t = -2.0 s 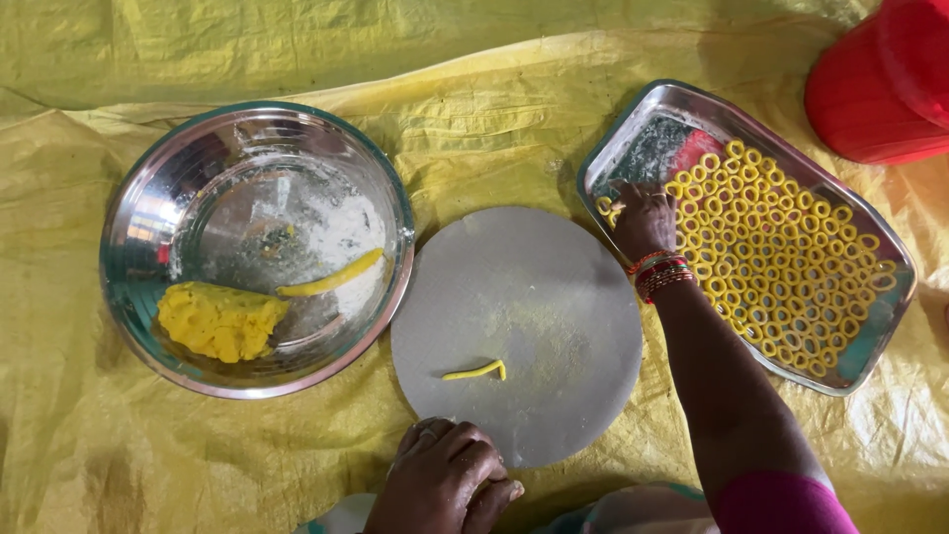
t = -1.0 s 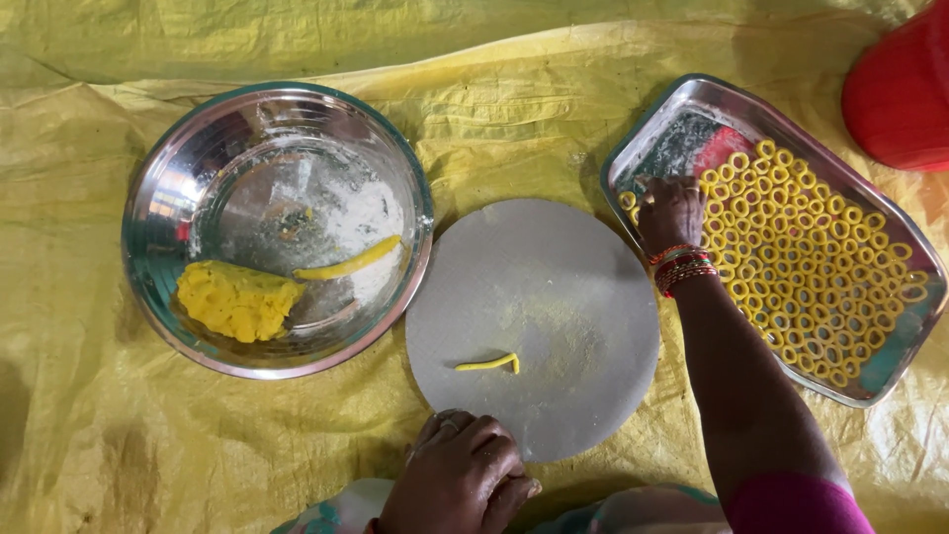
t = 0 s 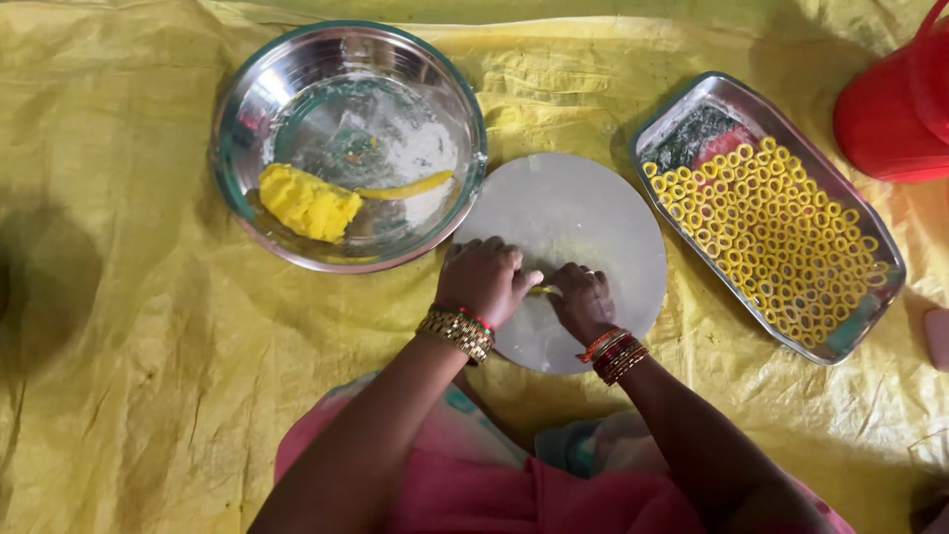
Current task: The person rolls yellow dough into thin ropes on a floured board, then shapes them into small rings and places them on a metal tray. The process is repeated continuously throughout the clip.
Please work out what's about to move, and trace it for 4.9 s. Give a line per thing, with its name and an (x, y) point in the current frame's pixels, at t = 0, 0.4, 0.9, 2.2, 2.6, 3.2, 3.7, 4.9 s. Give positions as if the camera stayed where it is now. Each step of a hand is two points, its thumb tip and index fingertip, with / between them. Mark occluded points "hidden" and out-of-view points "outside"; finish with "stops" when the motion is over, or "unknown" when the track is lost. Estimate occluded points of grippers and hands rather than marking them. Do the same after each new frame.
left hand: (539, 277)/(512, 272) (538, 278)/(516, 267) (541, 276)/(523, 258) (541, 268)/(524, 245) (542, 268)/(525, 244) (542, 269)/(524, 243) (537, 265)/(521, 237) (534, 266)/(516, 239)
right hand: (551, 296)/(550, 281) (569, 300)/(564, 289) (526, 240)/(541, 202) (530, 247)/(539, 210) (541, 251)/(550, 212) (539, 229)/(551, 188) (515, 257)/(514, 216) (504, 231)/(512, 189)

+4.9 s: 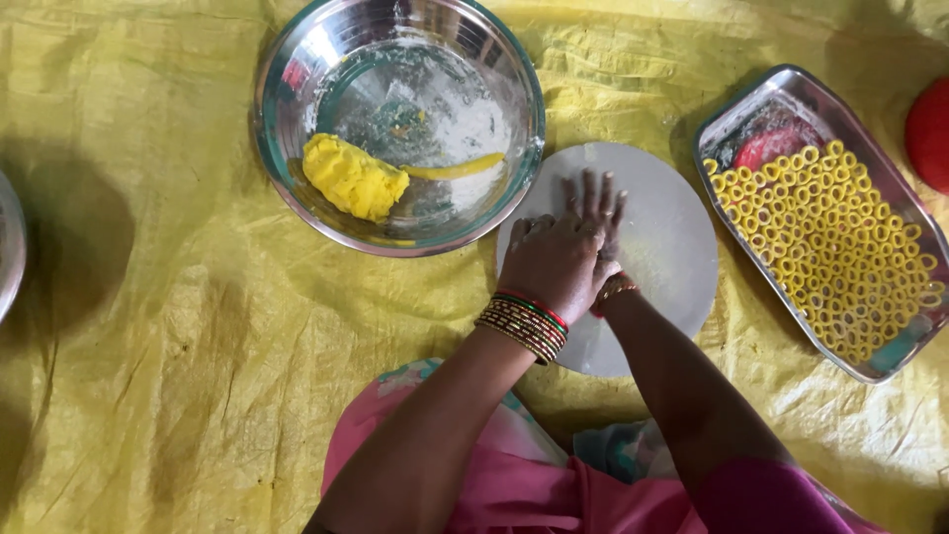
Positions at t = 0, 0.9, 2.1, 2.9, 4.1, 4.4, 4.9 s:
left hand: (611, 268)/(591, 235) (604, 261)/(582, 230) (600, 258)/(579, 223) (599, 252)/(582, 189) (592, 254)/(569, 229) stops
right hand: (555, 214)/(571, 170) (564, 241)/(580, 197) (547, 220)/(562, 177) (527, 222)/(543, 176) (589, 223)/(616, 181) (572, 261)/(591, 215) (585, 277)/(607, 232)

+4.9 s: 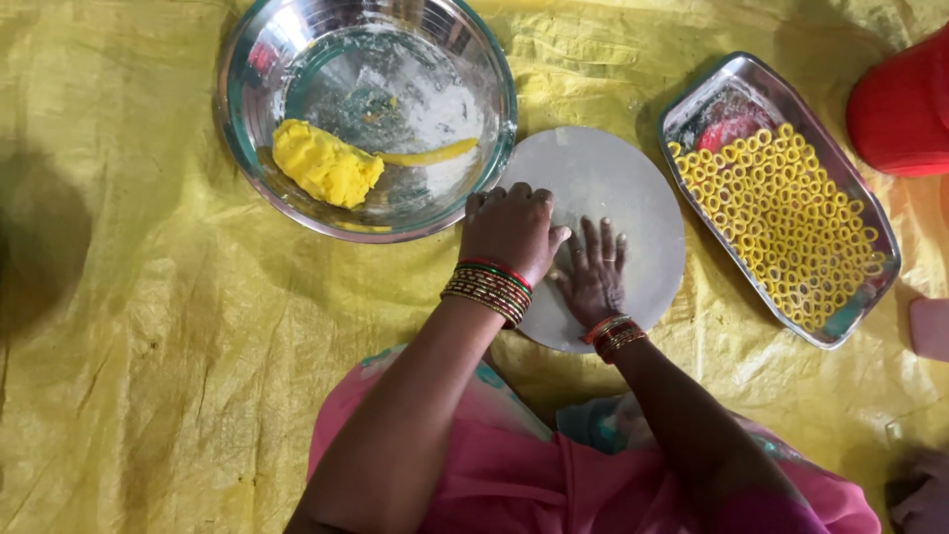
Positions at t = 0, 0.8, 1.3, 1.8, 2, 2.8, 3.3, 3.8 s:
thin yellow dough rope: hidden (567, 283) (600, 274) (649, 273) (650, 272) (650, 270) (650, 279) (659, 270)
left hand: (564, 233)/(539, 212) (561, 234)/(537, 210) (569, 295)/(568, 244) (638, 286)/(629, 281) (648, 279)/(645, 266) (651, 307)/(634, 291) (654, 302)/(636, 283) (642, 263)/(634, 262)
right hand: (561, 267)/(580, 223) (595, 277)/(599, 262) (623, 280)/(616, 277) (710, 299)/(688, 286) (696, 317)/(676, 300) (672, 283)/(660, 269) (657, 299)/(665, 278) (685, 294)/(672, 285)

